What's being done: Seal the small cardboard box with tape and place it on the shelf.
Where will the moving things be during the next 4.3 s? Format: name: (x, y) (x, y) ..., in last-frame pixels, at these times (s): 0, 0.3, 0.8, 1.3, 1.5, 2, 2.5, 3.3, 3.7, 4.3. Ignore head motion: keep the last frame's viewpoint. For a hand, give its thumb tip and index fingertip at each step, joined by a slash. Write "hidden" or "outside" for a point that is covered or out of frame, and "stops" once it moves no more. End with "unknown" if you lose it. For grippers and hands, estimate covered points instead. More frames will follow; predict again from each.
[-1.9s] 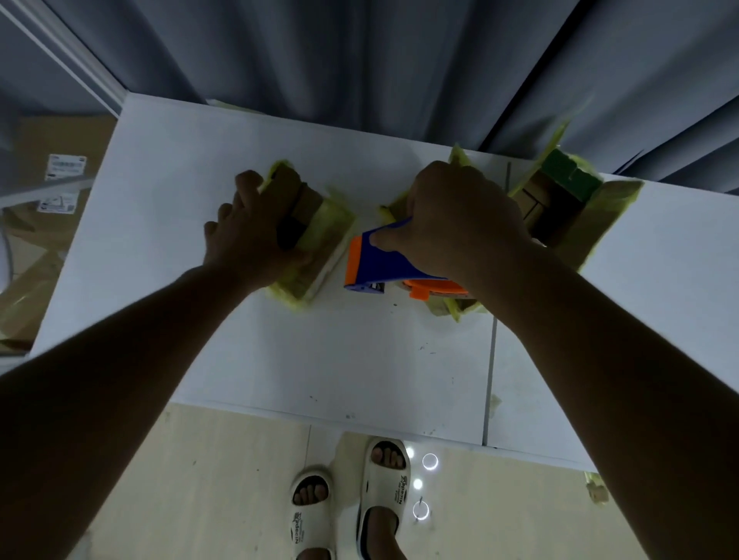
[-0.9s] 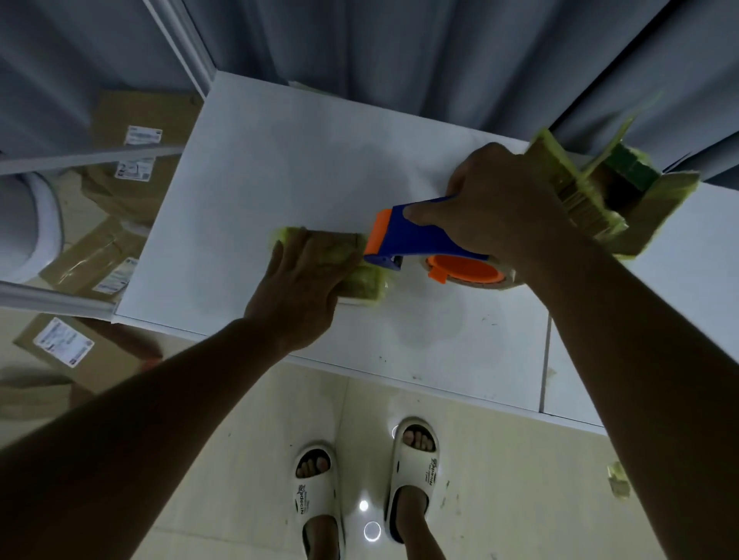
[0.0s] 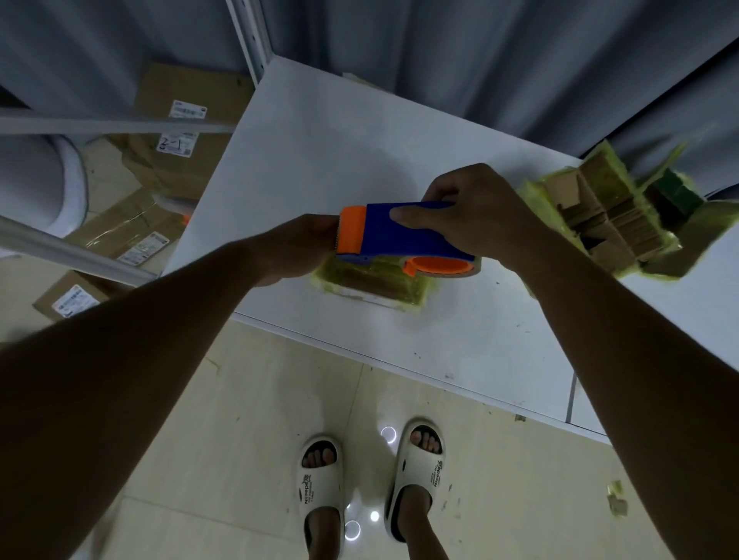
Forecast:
blue and orange tape dispenser: (402, 234) (404, 236) (407, 250) (446, 256) (448, 261) (440, 260) (438, 261) (438, 263) (475, 268) (487, 277)
left hand: (353, 238)/(361, 249) (348, 245)/(356, 242) (334, 235)/(334, 242) (335, 244)/(333, 245) (341, 249)/(336, 254) (340, 257)/(336, 241) (330, 267)/(325, 239) (373, 269)/(372, 270) (369, 268)/(357, 265) (395, 279)/(393, 287)
right hand: (393, 204)/(419, 209) (395, 206)/(420, 210) (400, 222)/(426, 226) (430, 233)/(461, 235) (430, 240)/(462, 239) (419, 243)/(457, 235) (414, 247)/(455, 230) (418, 245)/(456, 236) (463, 249)/(492, 252) (469, 257)/(504, 258)

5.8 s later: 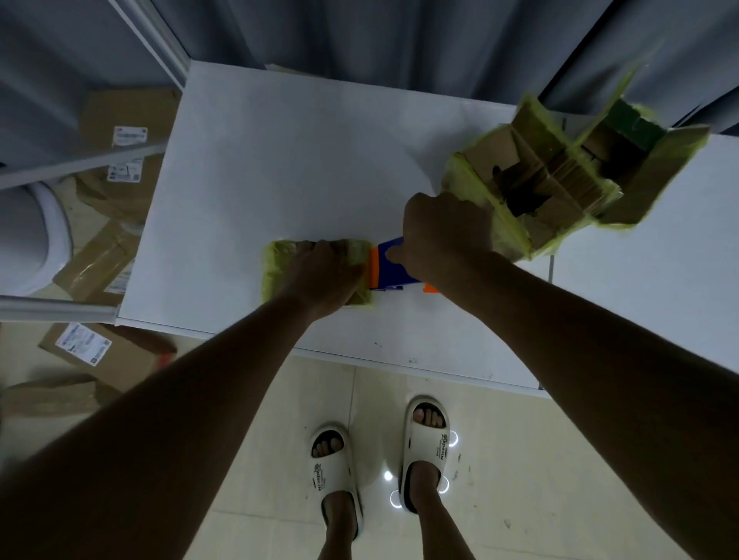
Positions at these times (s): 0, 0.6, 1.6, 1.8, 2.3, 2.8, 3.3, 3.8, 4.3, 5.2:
small cardboard box with yellow tape: (318, 271) (320, 268) (288, 258) (274, 250) (244, 242) stops
blue and orange tape dispenser: (410, 264) (409, 301) (381, 262) (369, 264) (292, 261) (248, 273) (251, 269) (305, 287) (309, 283) (326, 269)
left hand: (368, 264)/(346, 277) (376, 270)/(335, 252) (321, 307)/(289, 225) (301, 301)/(287, 214) (243, 257)/(258, 249) (211, 290)/(228, 267) (208, 285)/(215, 278) (214, 285)/(227, 289) (219, 283)/(225, 282) (240, 271)/(227, 286)
right hand: (396, 241)/(420, 225) (393, 283)/(415, 271) (352, 246)/(395, 224) (339, 247)/(385, 231) (259, 241)/(310, 238) (213, 255)/(269, 245) (223, 252)/(275, 238) (280, 272)/(326, 262) (287, 267)/(329, 257) (300, 253)/(343, 243)

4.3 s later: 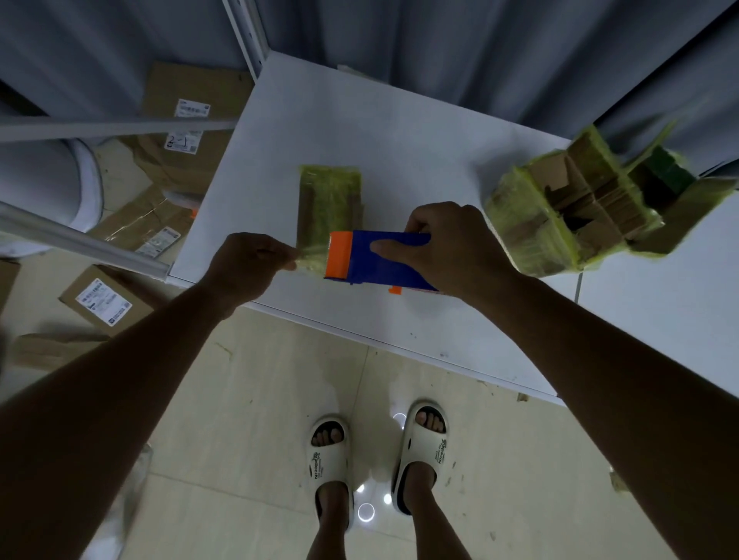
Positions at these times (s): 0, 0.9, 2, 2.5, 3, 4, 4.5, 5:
blue and orange tape dispenser: (388, 260) (398, 251) (393, 247) (402, 249) (422, 250) (420, 255) (407, 268) (412, 264)
left hand: (291, 252)/(296, 252) (310, 245)/(293, 257) (322, 264)/(323, 249) (324, 264)/(324, 252) (328, 264)/(325, 253) (348, 263)/(344, 256) (343, 256)/(343, 255) (365, 250)/(355, 253)
right hand: (375, 242)/(408, 240) (379, 234)/(416, 230) (373, 233)/(411, 223) (386, 235)/(422, 230) (409, 235)/(444, 232) (401, 243)/(437, 233) (394, 252)/(421, 241) (394, 249)/(425, 234)

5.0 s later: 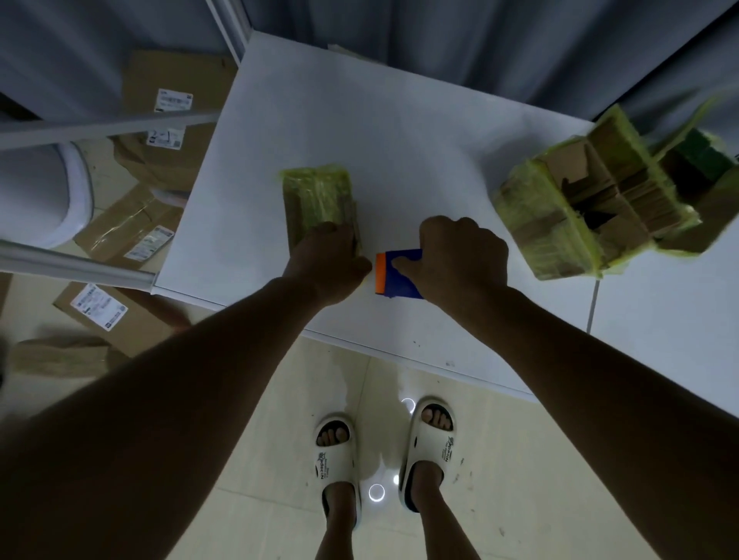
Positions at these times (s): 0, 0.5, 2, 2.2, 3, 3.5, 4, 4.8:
small cardboard box with yellow tape: (320, 221) (320, 223) (327, 224) (326, 226) (351, 217) (346, 216) stops
blue and orange tape dispenser: (412, 274) (417, 278) (420, 275) (428, 273) (448, 278) (406, 264) (389, 259) (397, 260)
left hand: (361, 257)/(350, 261) (364, 274)/(340, 260) (315, 261)/(347, 231) (323, 267)/(347, 223) (341, 267)/(360, 226) (348, 250)/(355, 256) (323, 258)/(332, 246) (329, 258)/(341, 250)
right hand: (392, 258)/(426, 239) (394, 260)/(431, 242) (399, 252)/(440, 247) (409, 251)/(450, 249) (424, 256)/(467, 252) (386, 240)/(428, 239) (374, 238)/(413, 230) (383, 241)/(421, 233)

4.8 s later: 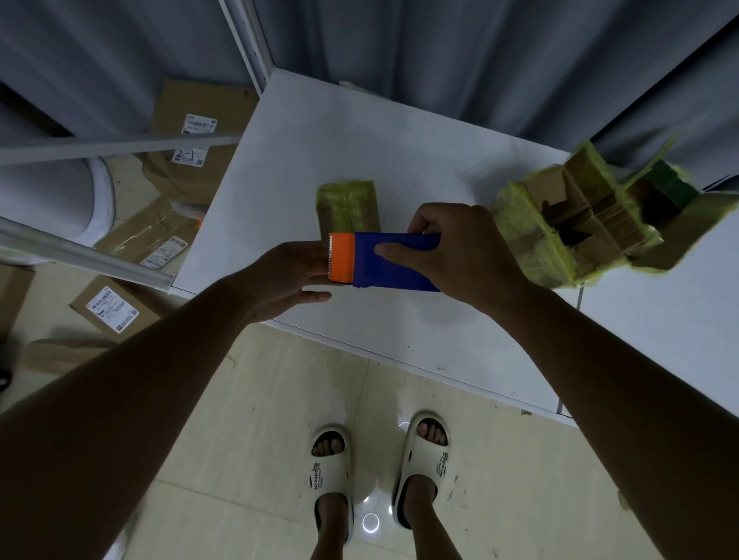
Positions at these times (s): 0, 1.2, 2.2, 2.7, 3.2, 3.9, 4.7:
blue and orange tape dispenser: (391, 261) (422, 258) (413, 256) (413, 256) (422, 257) (434, 251) (425, 249)
left hand: (333, 263)/(344, 256) (332, 259)/(326, 264) (335, 269)/(300, 256) (355, 276)/(359, 261) (349, 273)/(356, 260) (377, 270)/(371, 259) (376, 268)/(369, 246)
right hand: (380, 243)/(412, 239) (406, 244)/(441, 235) (395, 242)/(428, 231) (395, 241)/(430, 231) (406, 246)/(439, 240) (418, 241)/(453, 229) (409, 232)/(439, 216)

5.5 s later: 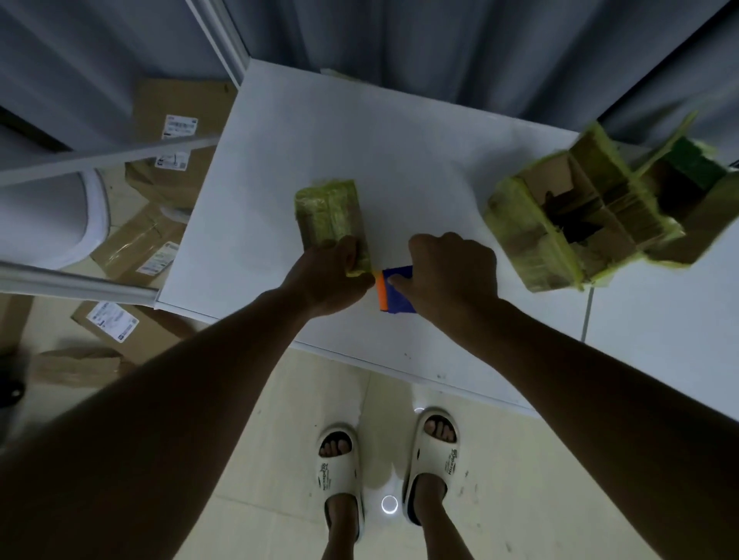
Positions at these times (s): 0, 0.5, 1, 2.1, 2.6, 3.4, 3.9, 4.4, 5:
small cardboard box with yellow tape: (333, 229) (340, 233) (340, 236) outside hidden hidden hidden hidden hidden
left hand: (370, 279)/(357, 265) (379, 281)/(354, 273) (358, 283)/(311, 231) outside unknown
right hand: (388, 275)/(419, 262) (405, 274)/(434, 256) (393, 277)/(430, 271) unknown

